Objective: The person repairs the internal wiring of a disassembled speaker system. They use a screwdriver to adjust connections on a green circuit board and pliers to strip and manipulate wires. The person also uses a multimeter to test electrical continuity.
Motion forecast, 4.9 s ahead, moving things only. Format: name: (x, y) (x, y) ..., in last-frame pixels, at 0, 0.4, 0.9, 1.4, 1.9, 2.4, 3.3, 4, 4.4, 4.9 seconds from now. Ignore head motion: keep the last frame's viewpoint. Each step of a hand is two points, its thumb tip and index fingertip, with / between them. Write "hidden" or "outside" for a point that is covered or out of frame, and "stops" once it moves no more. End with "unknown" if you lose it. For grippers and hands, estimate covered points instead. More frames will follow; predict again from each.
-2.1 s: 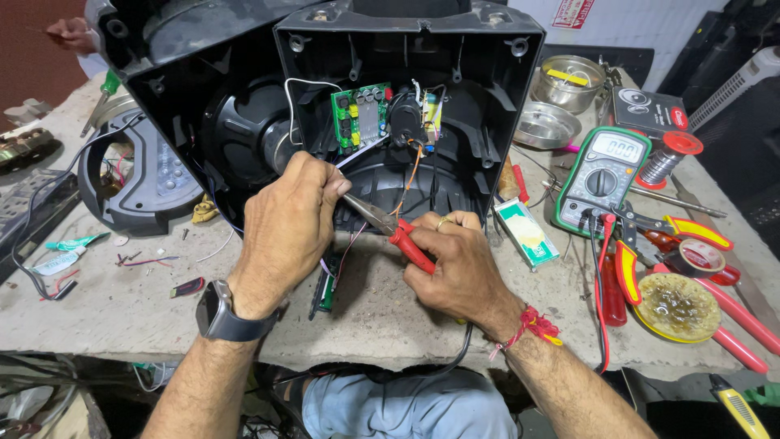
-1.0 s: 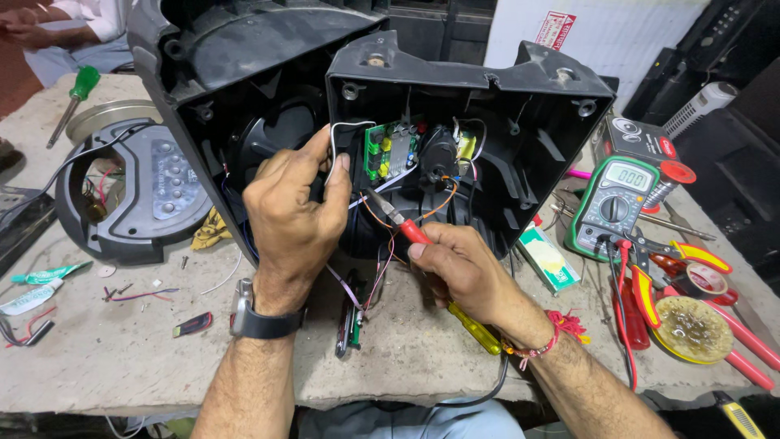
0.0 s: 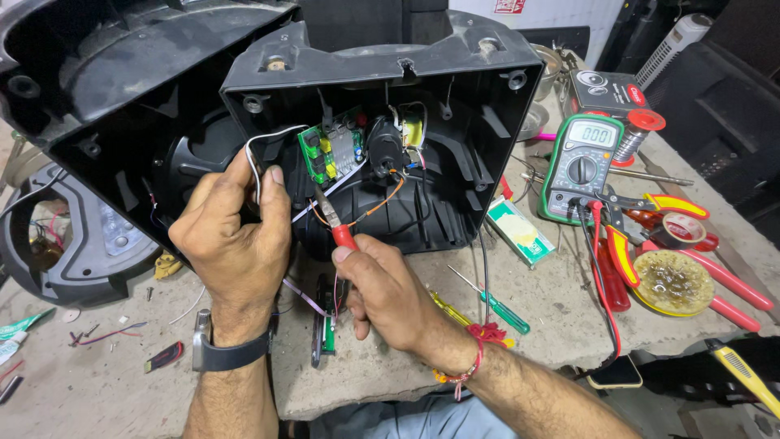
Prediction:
red-handled needle-nose pliers: (342, 237) (331, 238) (351, 238) (368, 239) (373, 233) (390, 223) (536, 322) (575, 327) (545, 304) (545, 304)
small green screwdriver: (492, 302) (492, 302) (492, 302) (492, 302) (492, 302) (492, 302) (492, 302) (492, 302) (509, 307) (504, 227)
left hand: (273, 170)/(253, 140) (269, 172)/(250, 144) (289, 186)/(225, 127) (306, 203)/(282, 131) (312, 213)/(289, 129) (361, 215)/(309, 123) (347, 207)/(296, 127) (340, 232)/(298, 161) (330, 230)/(284, 166) (336, 205)/(287, 121)
right hand: (343, 248)/(345, 278) (331, 252)/(324, 278) (352, 246)/(340, 271) (341, 283)/(350, 268) (351, 280)/(354, 264) (371, 275)/(367, 257) (530, 381)/(519, 339) (527, 358)/(539, 345) (520, 339)/(529, 323) (506, 255)/(516, 219)

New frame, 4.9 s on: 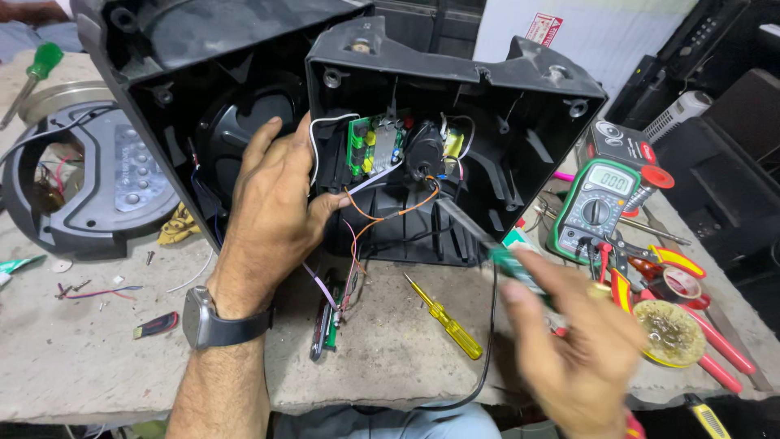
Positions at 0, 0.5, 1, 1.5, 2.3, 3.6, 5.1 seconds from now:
small green screwdriver: (502, 256) (393, 215) (386, 211) (385, 211) (388, 208) (380, 215) (377, 213)
left hand: (350, 203)/(322, 111) (348, 203)/(320, 113) (348, 203)/(315, 112) (341, 202)/(310, 114) (341, 203)/(314, 122) (333, 204)/(313, 127) (318, 216)/(304, 138)
right hand: (513, 281)/(530, 247) (394, 231)/(401, 209) (385, 229)/(390, 202) (376, 225)/(396, 208) (386, 218)/(413, 232) (370, 228)/(399, 225) (368, 229)/(395, 239)

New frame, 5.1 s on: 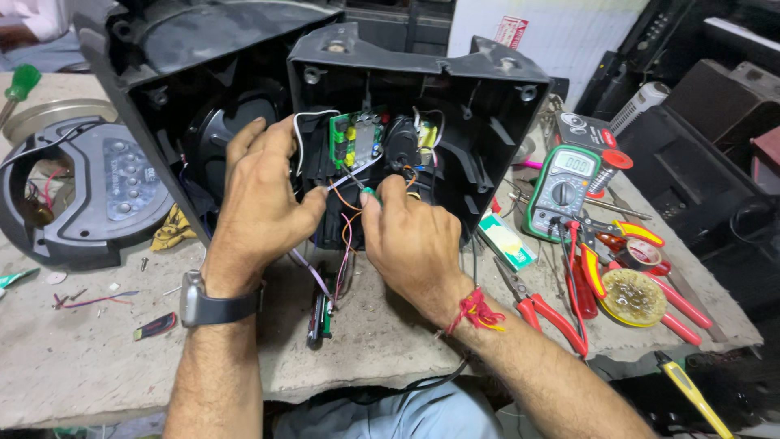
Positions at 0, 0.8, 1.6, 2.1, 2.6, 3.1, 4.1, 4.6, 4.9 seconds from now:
small green screwdriver: (367, 191) hidden hidden hidden (479, 260) (493, 263) (519, 269) stops
yellow tester screwdriver: hidden hidden hidden hidden (444, 301) (444, 301) (444, 301) (438, 290) (456, 268)
left hand: (317, 189)/(301, 120) (321, 118)/(303, 125) (327, 118)/(309, 120) (333, 120)/(315, 116) (342, 128)/(324, 115) (350, 157)/(330, 96) (347, 169)/(317, 94) (331, 177)/(299, 81) (330, 132)/(332, 119)
right hand: (361, 196)/(385, 204) (355, 211)/(350, 175) (364, 206)/(350, 171) (359, 187)/(352, 167) (480, 275)/(498, 264) (466, 256)/(470, 241) (438, 208)/(443, 195) (424, 294)/(438, 275) (452, 282)/(470, 274)

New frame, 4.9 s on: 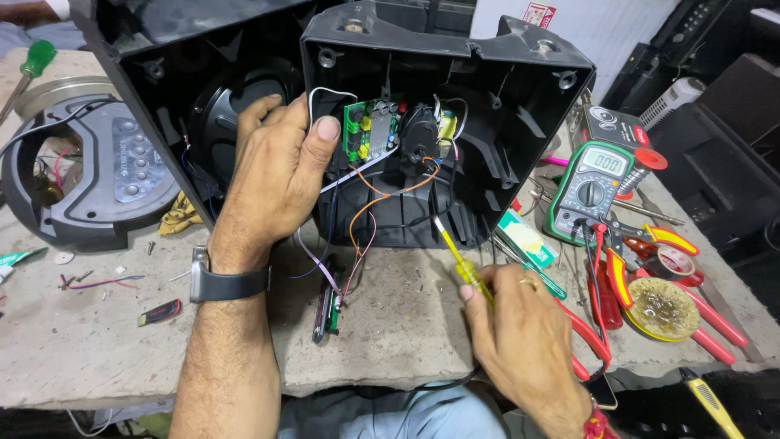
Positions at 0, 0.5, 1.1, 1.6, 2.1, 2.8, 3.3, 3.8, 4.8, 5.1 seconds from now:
yellow tester screwdriver: (468, 273) (397, 201) (394, 194) (405, 197) (402, 193) (381, 191) (368, 188) (365, 194) (371, 200) (374, 191)
left hand: (333, 121)/(338, 106) (345, 122)/(341, 105) (353, 121)/(347, 111) (356, 124)/(344, 114) (358, 123)/(345, 118) (344, 116)/(332, 124) (317, 116)/(305, 119) (311, 128)/(299, 127) (315, 133)/(303, 131) (317, 133)/(305, 127)
right hand: (462, 290)/(483, 282) (396, 210)/(402, 196) (394, 197)/(403, 196) (410, 202)/(415, 192) (409, 200)/(416, 190) (383, 201)/(397, 190) (353, 195)/(375, 207) (349, 201)/(359, 184) (352, 199)/(373, 184) (368, 196)/(389, 182)

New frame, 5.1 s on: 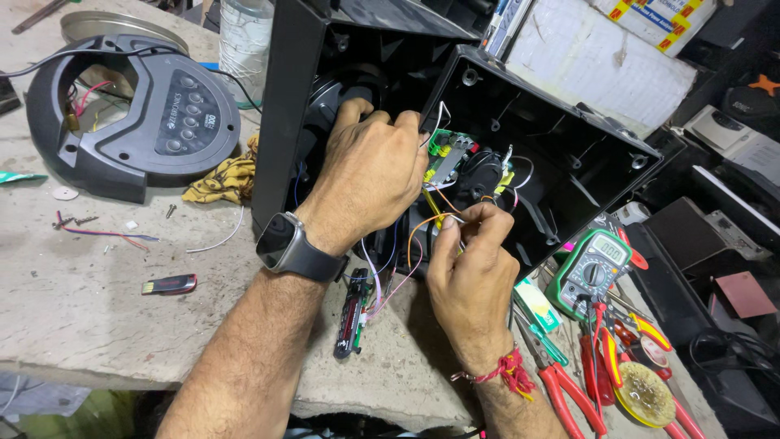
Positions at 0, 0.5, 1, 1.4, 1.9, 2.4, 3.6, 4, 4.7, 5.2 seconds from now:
red-handled needle-nose pliers: (553, 373) (553, 373) (558, 380) (562, 385) (573, 393) (628, 406) (466, 318) (462, 291) (462, 287) (460, 269)
yellow tester screwdriver: (441, 221) (448, 228) (513, 361) stops
orange wire: (439, 216) (439, 216) (439, 216) (439, 216) (439, 216) (439, 216) (439, 216) (457, 204) (451, 210) (451, 207)
left hand: (425, 148)/(409, 138) (428, 147)/(412, 136) (443, 150)/(426, 139) (445, 143)/(427, 124) (444, 146)/(427, 130) (437, 140)/(422, 114) (449, 173)/(437, 96) (450, 216)/(458, 96) (446, 218)/(454, 104) (424, 199)/(440, 99)
right hand: (444, 224)/(471, 216) (443, 230)/(468, 215) (506, 371)/(525, 364) (578, 424)/(595, 400) (586, 421)/(604, 409) outside/(605, 405) (472, 339)/(483, 344) (472, 307)/(481, 313) (478, 311)/(473, 291) (476, 284)/(476, 284)

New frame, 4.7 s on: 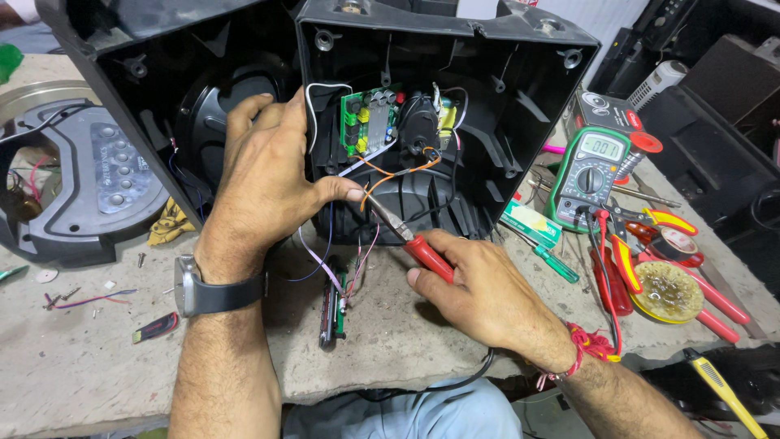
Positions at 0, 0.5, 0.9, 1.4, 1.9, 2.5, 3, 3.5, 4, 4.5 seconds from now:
red-handled needle-nose pliers: (419, 249) (414, 231) (386, 215) (373, 210) (359, 217) (340, 227) stops
left hand: (364, 199)/(324, 85) (341, 185)/(311, 83) (331, 180)/(312, 82) (330, 178)/(301, 76) (325, 177)/(296, 80) (315, 180)/(292, 84) stops
right hand: (414, 280)/(415, 257) (405, 256)/(415, 250) (381, 235)/(400, 242) (366, 225)/(383, 242) (352, 231)/(364, 248) (326, 241)/(342, 258) (323, 241)/(337, 258) (323, 240)/(331, 257) (326, 237)/(332, 251) (334, 239)/(325, 238)

